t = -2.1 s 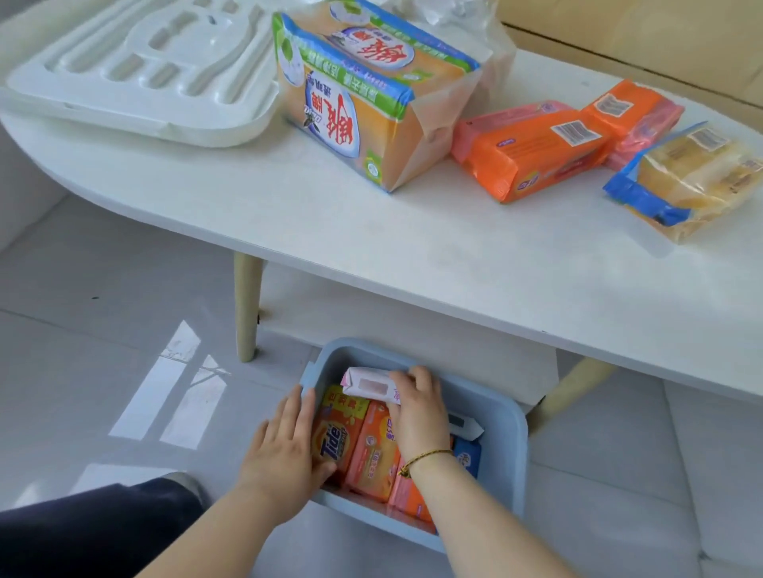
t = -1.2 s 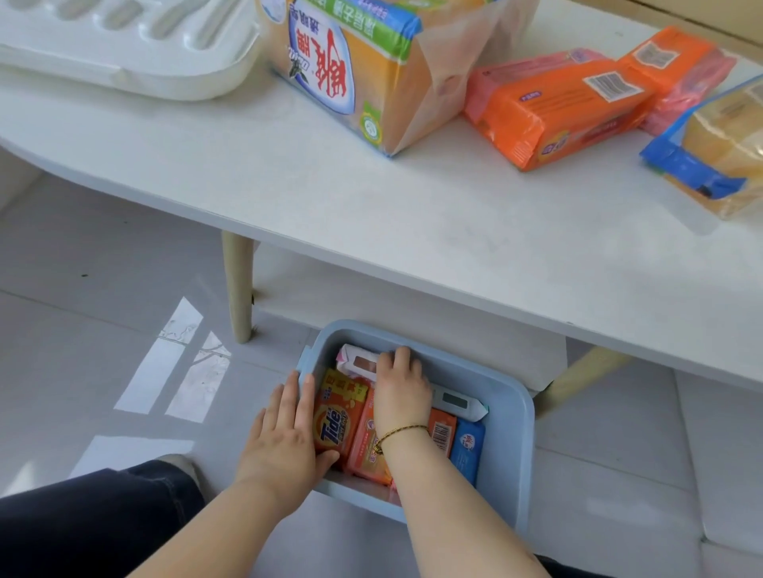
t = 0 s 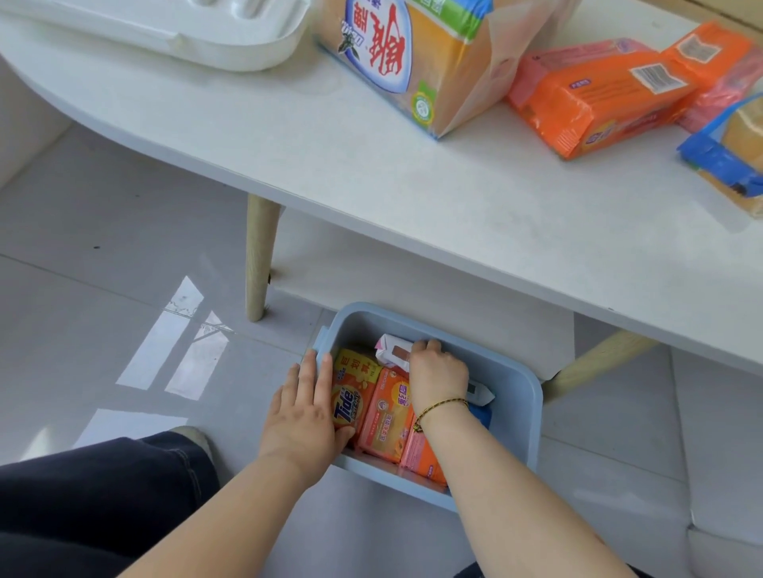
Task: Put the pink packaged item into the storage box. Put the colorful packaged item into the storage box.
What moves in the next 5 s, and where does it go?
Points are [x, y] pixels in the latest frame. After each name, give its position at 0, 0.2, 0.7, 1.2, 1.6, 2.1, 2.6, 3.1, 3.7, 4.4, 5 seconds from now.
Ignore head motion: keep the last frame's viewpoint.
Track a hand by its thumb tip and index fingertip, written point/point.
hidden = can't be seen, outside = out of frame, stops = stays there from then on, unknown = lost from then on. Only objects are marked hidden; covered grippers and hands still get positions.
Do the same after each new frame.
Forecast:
small pink and white packet: [401, 353] [400, 353] [412, 363] [411, 361] [408, 363] [399, 360] [381, 351] [404, 355] [412, 365] stops
colorful soap pack with blue and green trim: [429, 50] [429, 50] [429, 50] [429, 50] [429, 50] [429, 50] [429, 50] [429, 50] [429, 50] [413, 19] [415, 43]
left hand: [354, 411]/[320, 343] [354, 411]/[320, 343] [355, 411]/[321, 342] [355, 409]/[326, 345] [355, 408]/[325, 344] [355, 408]/[325, 344] [355, 407]/[324, 345] [357, 409]/[325, 345] [360, 384]/[351, 326] [317, 280]/[241, 128] [319, 284]/[243, 104]
right hand: [421, 364]/[424, 341] [415, 397]/[425, 368] [401, 360]/[398, 343] [425, 376]/[446, 352] [420, 375]/[433, 358] [422, 364]/[421, 339] [395, 354]/[393, 336] [398, 397]/[397, 339] [410, 388]/[386, 333] [386, 12]/outside [386, 54]/outside

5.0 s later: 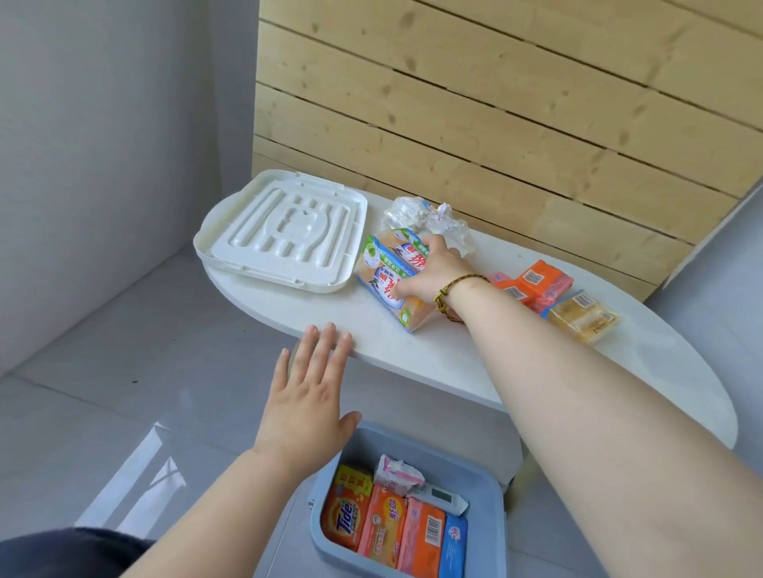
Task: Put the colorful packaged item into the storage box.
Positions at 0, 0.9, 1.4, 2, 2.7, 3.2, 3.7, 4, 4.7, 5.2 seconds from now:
colorful soap pack with blue and green trim: [399, 277] [462, 494] [440, 535] [451, 533] [453, 540] [448, 530] [372, 505] [345, 504] [351, 515] [353, 506]
left hand: [359, 397]/[341, 318] [379, 500]/[367, 436] [372, 549]/[355, 483] [376, 547]/[356, 482] [389, 545]/[354, 480] [363, 553]/[321, 472] [348, 552]/[319, 468] stops
right hand: [391, 290]/[420, 239] [461, 520]/[485, 475] [441, 534]/[450, 528] [424, 544]/[435, 482] [428, 543]/[443, 482] [434, 535]/[468, 477] [363, 502]/[387, 454] [337, 483]/[352, 460] [332, 479]/[352, 483] [404, 452]/[404, 458]

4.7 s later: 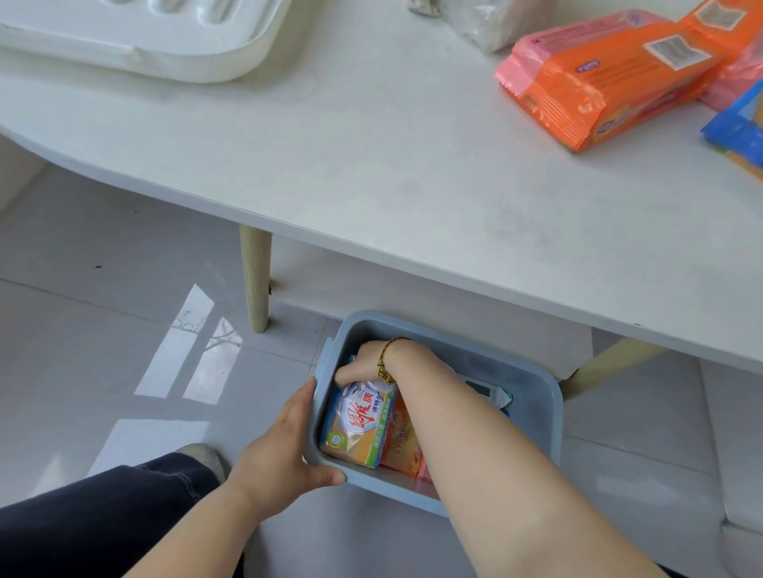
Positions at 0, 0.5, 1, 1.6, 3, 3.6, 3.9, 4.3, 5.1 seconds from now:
small pink and white packet: [418, 366] [412, 364] [415, 363] [423, 363] [385, 349] [401, 355] [406, 358] [406, 358] [428, 367]
colorful soap pack with blue and green trim: [360, 417] [367, 401] stops
small white packet with green window: [483, 392] [483, 392] [483, 392] [483, 392] [483, 392] [483, 392] [508, 400] [482, 391] [503, 390]
left hand: [349, 466]/[311, 365] [349, 469]/[309, 366] [350, 469]/[311, 367] [351, 468]/[310, 367] [353, 474]/[314, 368] [352, 474]/[313, 365] [352, 475]/[314, 365] [365, 398]/[330, 349] [438, 368]/[441, 364]
right hand: [333, 381]/[358, 386] [427, 348]/[428, 352] [437, 366]/[430, 367] [426, 362]/[432, 373] [385, 359]/[382, 357] [429, 372]/[423, 368] [459, 414]/[433, 367] [498, 392]/[492, 385] [498, 388]/[485, 374]

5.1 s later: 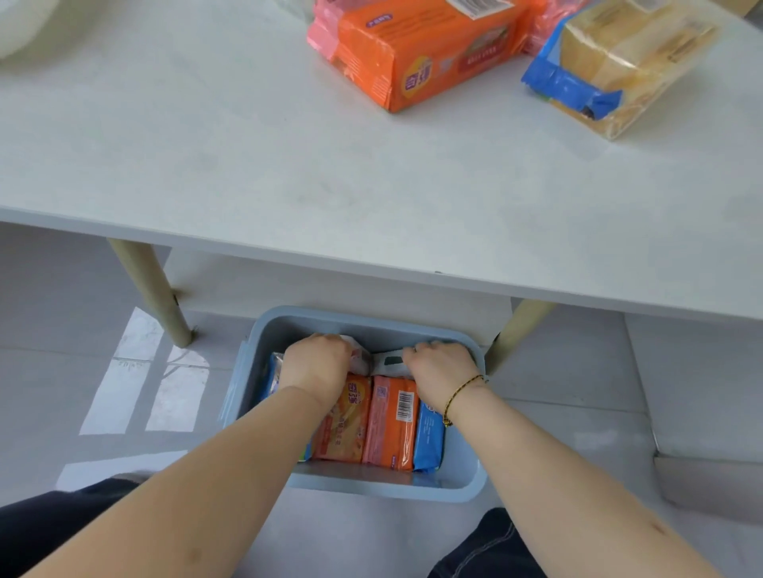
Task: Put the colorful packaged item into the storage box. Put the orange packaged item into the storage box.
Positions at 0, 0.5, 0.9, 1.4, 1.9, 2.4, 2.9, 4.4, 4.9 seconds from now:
orange and pink soap pack: [423, 42] [423, 42] [423, 42] [423, 42] [423, 42] [423, 42] [423, 42] [423, 42] [401, 47]
small white packet with green window: [393, 362] [408, 361] [400, 362] [402, 360] [406, 361] [401, 364] [404, 363] [411, 373] [411, 373]
left hand: [358, 353]/[364, 348] [365, 372]/[383, 344] [360, 383]/[378, 346] [354, 387]/[373, 344] [347, 385]/[369, 344] [345, 390]/[367, 345] [345, 396]/[368, 343] [217, 210]/[212, 138] [197, 165]/[205, 201]
right hand: [423, 363]/[412, 352] [435, 368]/[427, 362] [416, 380]/[411, 339] [416, 379]/[416, 340] [414, 397]/[423, 341] [418, 391]/[424, 372] [413, 390]/[427, 353] [573, 85]/outside [419, 92]/outside

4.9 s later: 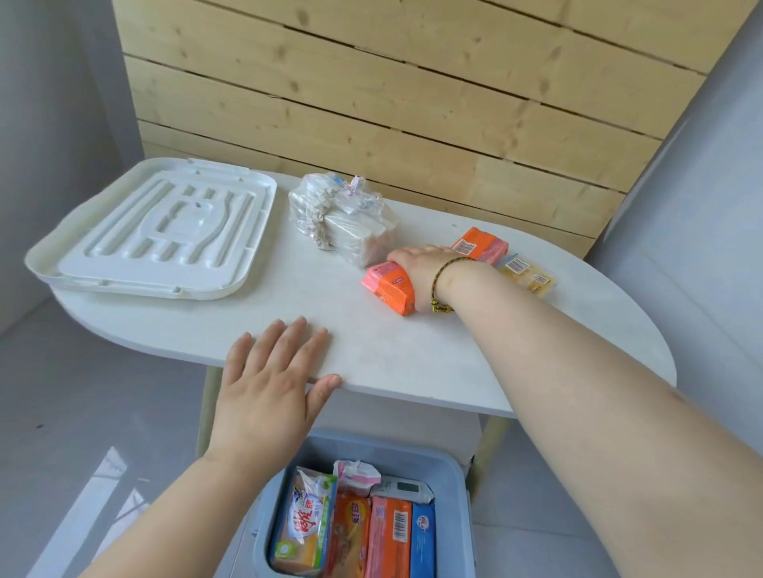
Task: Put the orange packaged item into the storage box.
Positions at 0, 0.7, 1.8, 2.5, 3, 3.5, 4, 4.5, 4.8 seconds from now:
orange and pink soap pack: [403, 284] [423, 326] [358, 528] [345, 529] stops
orange and pink soap pack: [479, 247] [479, 247] [479, 247] [479, 247] [479, 247] [479, 247] [476, 249] [435, 280] [435, 361]
left hand: [338, 353]/[307, 359] [310, 383]/[302, 338] [313, 571]/[275, 484] [313, 572]/[275, 477] [337, 492]/[334, 452] [367, 336]/[352, 294] [366, 346]/[347, 333] [374, 335]/[359, 304] [323, 436]/[325, 387]
right hand: [413, 305]/[386, 254] [393, 351]/[405, 293] [338, 511]/[375, 477] [338, 517]/[358, 469] [378, 471]/[370, 461] [469, 285]/[475, 260] [442, 249]/[481, 233] [421, 286]/[435, 258] [427, 393]/[432, 321]

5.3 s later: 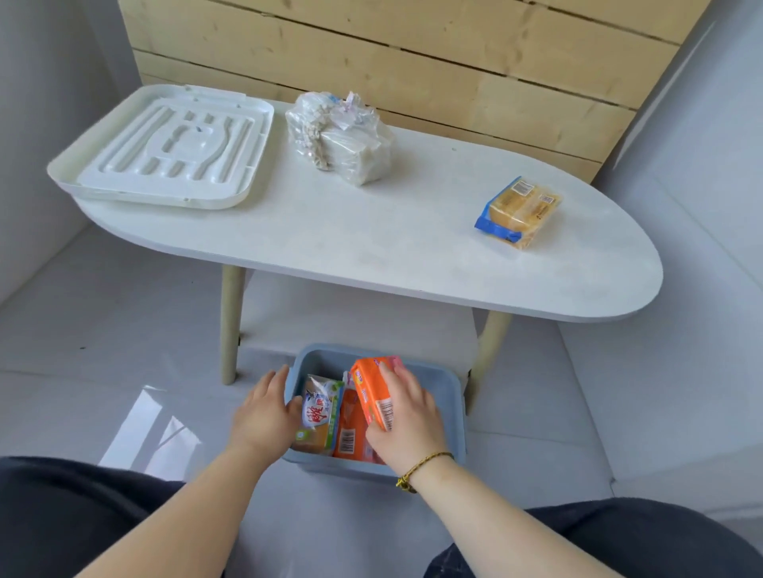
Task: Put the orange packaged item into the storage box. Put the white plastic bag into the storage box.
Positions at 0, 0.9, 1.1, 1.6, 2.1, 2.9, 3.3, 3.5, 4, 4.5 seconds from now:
orange and pink soap pack: [379, 393] [355, 420] stops
knotted white plastic bag: [339, 137] [339, 137] [339, 137] [339, 137] [339, 137] [338, 154] [362, 203] [403, 242] [395, 379] [411, 406]
left hand: [295, 390]/[281, 359] [304, 425]/[285, 384] [306, 424]/[287, 383] [320, 352]/[323, 337] [272, 241]/[267, 207] [270, 231]/[267, 238] [265, 273]/[260, 232] [276, 320]/[273, 297] [316, 391]/[311, 357] [326, 418]/[308, 379]
right hand: [368, 418]/[376, 356] [352, 442]/[346, 400] [349, 440]/[345, 404] [351, 365]/[345, 342] [339, 180]/[379, 103] [318, 167]/[339, 108] [340, 218]/[361, 142] [377, 271]/[402, 184] [375, 414]/[413, 328] [388, 414]/[432, 379]

